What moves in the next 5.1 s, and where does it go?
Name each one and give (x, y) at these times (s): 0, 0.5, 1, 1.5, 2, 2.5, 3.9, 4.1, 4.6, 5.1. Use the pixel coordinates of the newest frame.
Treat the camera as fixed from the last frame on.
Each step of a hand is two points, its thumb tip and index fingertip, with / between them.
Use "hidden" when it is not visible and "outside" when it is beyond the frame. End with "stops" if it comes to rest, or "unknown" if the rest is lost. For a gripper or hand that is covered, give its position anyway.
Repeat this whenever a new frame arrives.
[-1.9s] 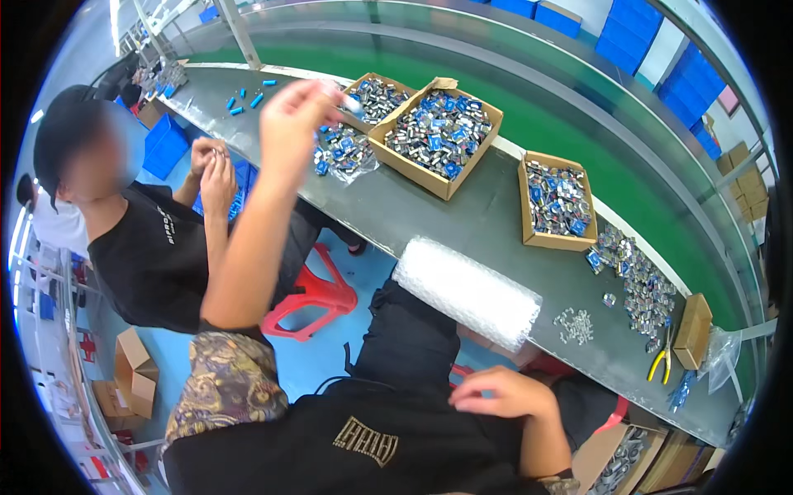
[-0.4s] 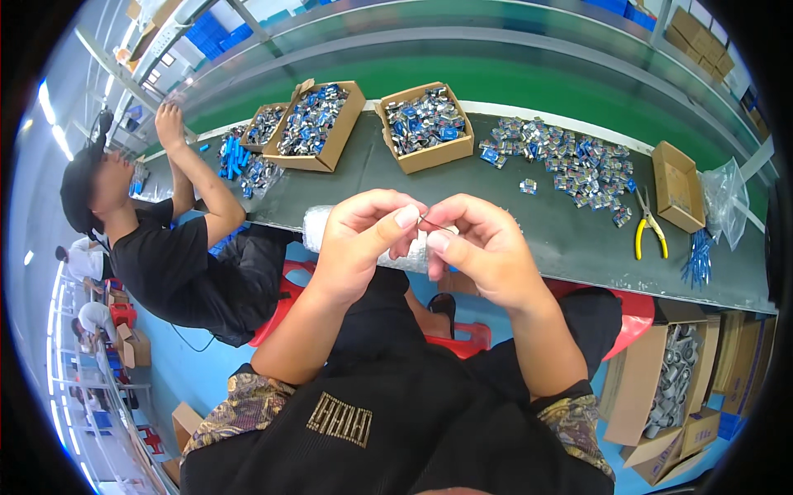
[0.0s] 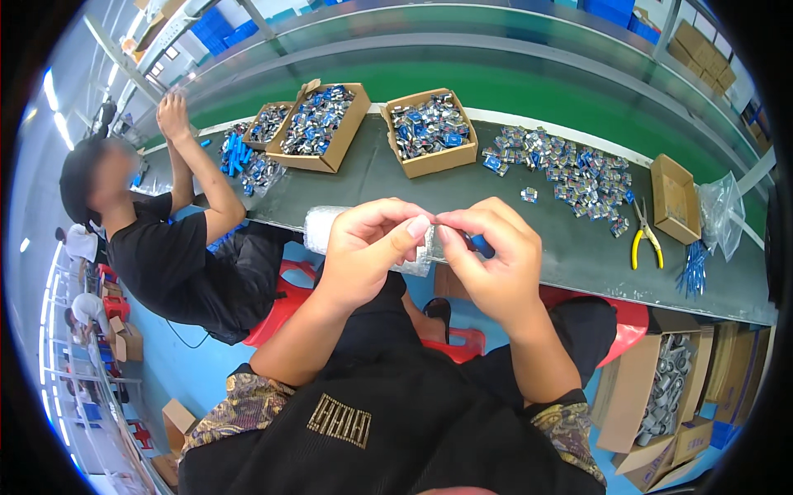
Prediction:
blue cylindrical battery with wire connector: (481, 245) (455, 234) (476, 229) (466, 233) (470, 220) (459, 225) (461, 225) (459, 225) (460, 228) (453, 248)
small blue USB circuit board: hidden hidden hidden hidden (390, 201) (412, 219) hidden (415, 214) stops
left hand: (417, 220)/(427, 220) (415, 221)/(420, 216) (312, 131)/(314, 116) (328, 136)/(326, 124) (384, 209)/(394, 186) (391, 219)/(409, 207) (391, 219)/(408, 209) (396, 216)/(411, 205) (397, 216)/(407, 201) (400, 224)/(408, 205)
right hand: (446, 231)/(449, 217) (428, 226)/(428, 224) (446, 220)/(447, 219) (436, 227)/(439, 225) (443, 213)/(441, 213) (438, 219)/(437, 217) (433, 216)/(439, 217) (433, 219)/(437, 218) (431, 218)/(434, 216) (431, 231)/(436, 226)

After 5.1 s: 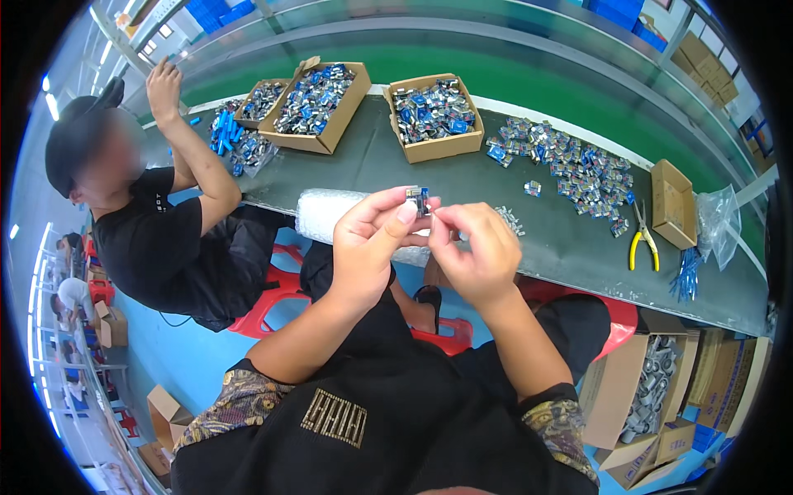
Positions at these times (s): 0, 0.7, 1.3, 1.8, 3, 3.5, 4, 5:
blue cylindrical battery with wire connector: (461, 238) (463, 245) (465, 252) (487, 253) (476, 272) hidden hidden (493, 251)
small blue USB circuit board: (418, 202) (416, 211) (403, 201) (415, 221) (419, 210) (401, 218) (409, 248) (416, 213)
left hand: (406, 210)/(414, 189) (385, 215)/(411, 196) (379, 209)/(398, 185) (384, 227)/(403, 198) (384, 212)/(415, 192) (385, 238)/(391, 197) (385, 274)/(398, 223) (388, 218)/(407, 196)
right hand: (437, 218)/(445, 213) (433, 241)/(435, 233) (458, 204)/(441, 210) (447, 238)/(452, 230) (468, 214)/(450, 230) (449, 246)/(457, 229) (452, 257)/(461, 253) (449, 236)/(458, 225)

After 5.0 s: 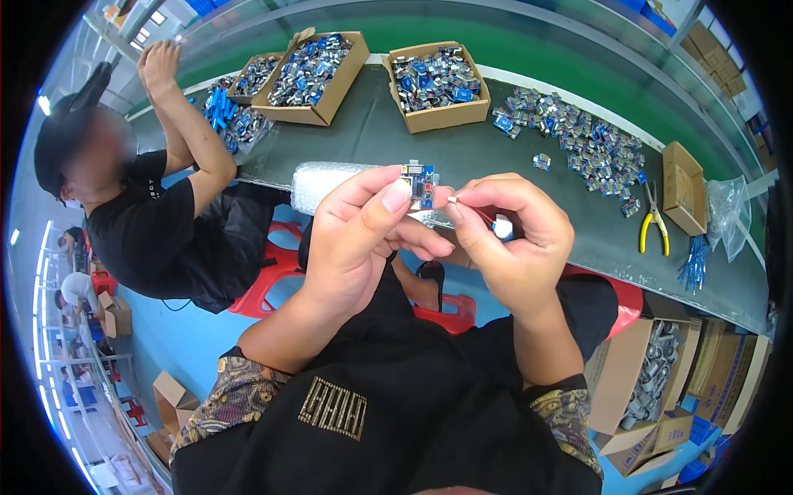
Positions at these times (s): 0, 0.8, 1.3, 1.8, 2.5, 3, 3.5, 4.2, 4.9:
blue cylindrical battery with wire connector: (504, 229) (510, 233) (491, 254) hidden hidden hidden hidden hidden hidden
small blue USB circuit board: (419, 186) (424, 181) (425, 180) (432, 181) (381, 257) (304, 286) (284, 279) (280, 274) (292, 240)
left hand: (387, 192)/(409, 166) (383, 181)/(432, 170) (423, 210)/(417, 253) (406, 195)/(420, 165) (375, 266)/(374, 232) (314, 276)/(291, 262) (302, 273)/(270, 254) (297, 279)/(266, 253) (300, 265)/(270, 234)
right hand: (456, 211)/(465, 199) (466, 212)/(478, 199) (453, 216)/(471, 209) (457, 213)/(476, 206) (415, 234)/(407, 230) (307, 263)/(259, 259) (294, 256)/(247, 245) (289, 252)/(244, 242) (299, 237)/(273, 221)

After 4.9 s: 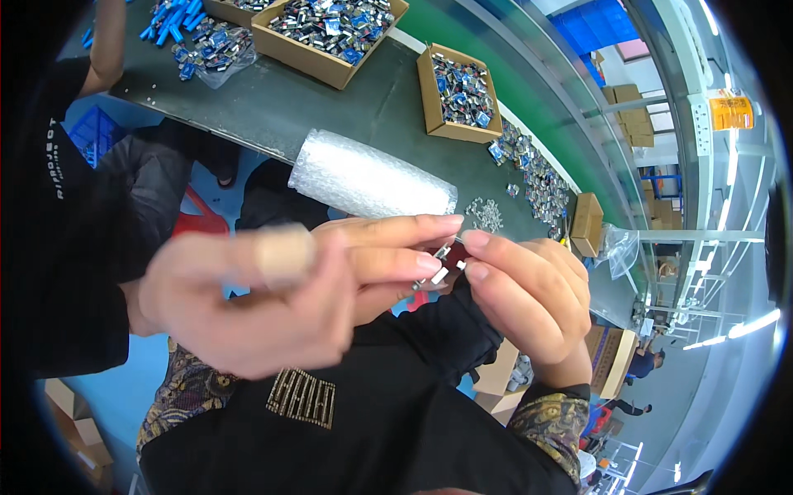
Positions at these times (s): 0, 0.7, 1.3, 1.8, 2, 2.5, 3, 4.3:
blue cylindrical battery with wire connector: hidden hidden (532, 271) (509, 251) (508, 245) (509, 246) (509, 245) (474, 269)
small blue USB circuit board: (436, 266) (455, 247) (444, 249) (459, 231) (452, 233) (452, 232) (454, 229) (426, 227)
left hand: (413, 288)/(424, 261) (425, 308)/(438, 294) (406, 297)/(436, 283) (410, 326)/(457, 286) (435, 243)/(450, 233) (434, 230)/(448, 226) (437, 231)/(452, 215) (422, 245)/(426, 213)
right hand: (477, 271)/(487, 260) (474, 272)/(483, 251) (475, 258)/(489, 245) (475, 245)/(480, 249) (469, 245)/(478, 249) (470, 245)/(479, 248) (472, 241)/(479, 245) (440, 258)/(447, 256)

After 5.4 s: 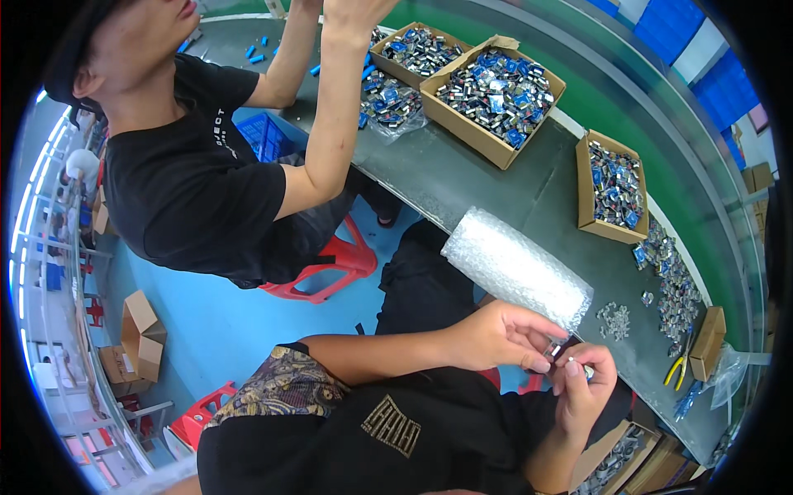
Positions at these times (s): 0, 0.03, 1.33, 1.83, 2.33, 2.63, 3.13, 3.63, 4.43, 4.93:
blue cylindrical battery with wire connector: (586, 371) (585, 370) (550, 279) (559, 288) (557, 263) (579, 270) (584, 396) (584, 415) (584, 415) (579, 419)
small blue USB circuit board: (559, 349) (558, 348) (446, 138) (449, 146) (486, 208) (507, 274) (556, 375) (567, 394) (562, 395) (556, 398)
left hand: (540, 364)/(564, 331) (539, 365)/(563, 333) (378, 146)/(370, 123) (387, 164)/(378, 136) (489, 225)/(486, 189) (509, 292)/(515, 260) (536, 395)/(567, 358) (553, 404)/(574, 381) (553, 404)/(574, 376) (542, 408)/(564, 384)
right hand: (570, 362)/(575, 359) (571, 362)/(576, 360) (523, 281)/(533, 272) (531, 280)/(548, 283) (533, 255)/(540, 256) (579, 236)/(575, 234) (559, 389)/(566, 387) (567, 411)/(570, 409) (565, 412)/(571, 410) (557, 419)/(566, 416)

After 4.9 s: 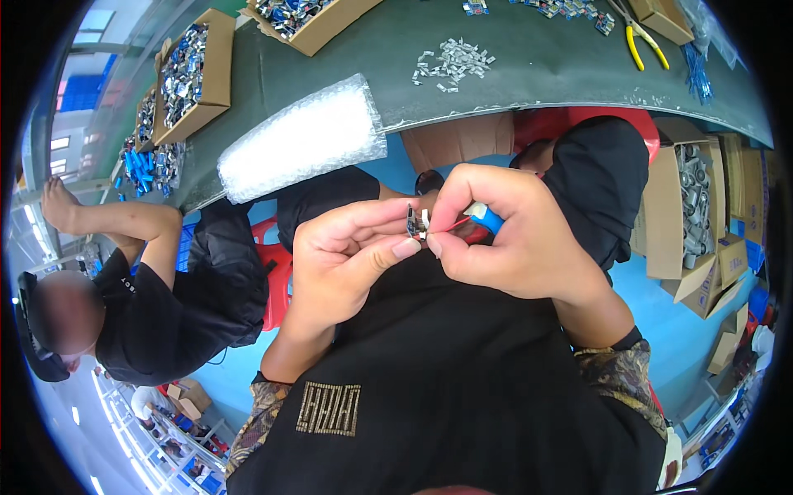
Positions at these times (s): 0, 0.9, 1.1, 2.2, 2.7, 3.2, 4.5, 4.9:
blue cylindrical battery with wire connector: (486, 219) (480, 225) (481, 233) (484, 238) (484, 242) (477, 252) hidden (418, 72)
small blue USB circuit board: (418, 223) (408, 222) (411, 227) (406, 229) (413, 241) (418, 245) (330, 150) (296, 94)
left hand: (408, 249)/(407, 199) (400, 246)/(399, 200) (403, 251)/(400, 208) (403, 252)/(395, 206) (410, 265)/(401, 219) (407, 265)/(409, 231) (351, 185)/(316, 131) (299, 131)/(267, 84)
right hand: (441, 247)/(450, 233) (433, 243)/(438, 228) (438, 245)/(443, 235) (436, 254)/(437, 237) (442, 258)/(446, 244) (444, 263)/(441, 252) (376, 160)/(361, 145) (375, 111)/(345, 52)

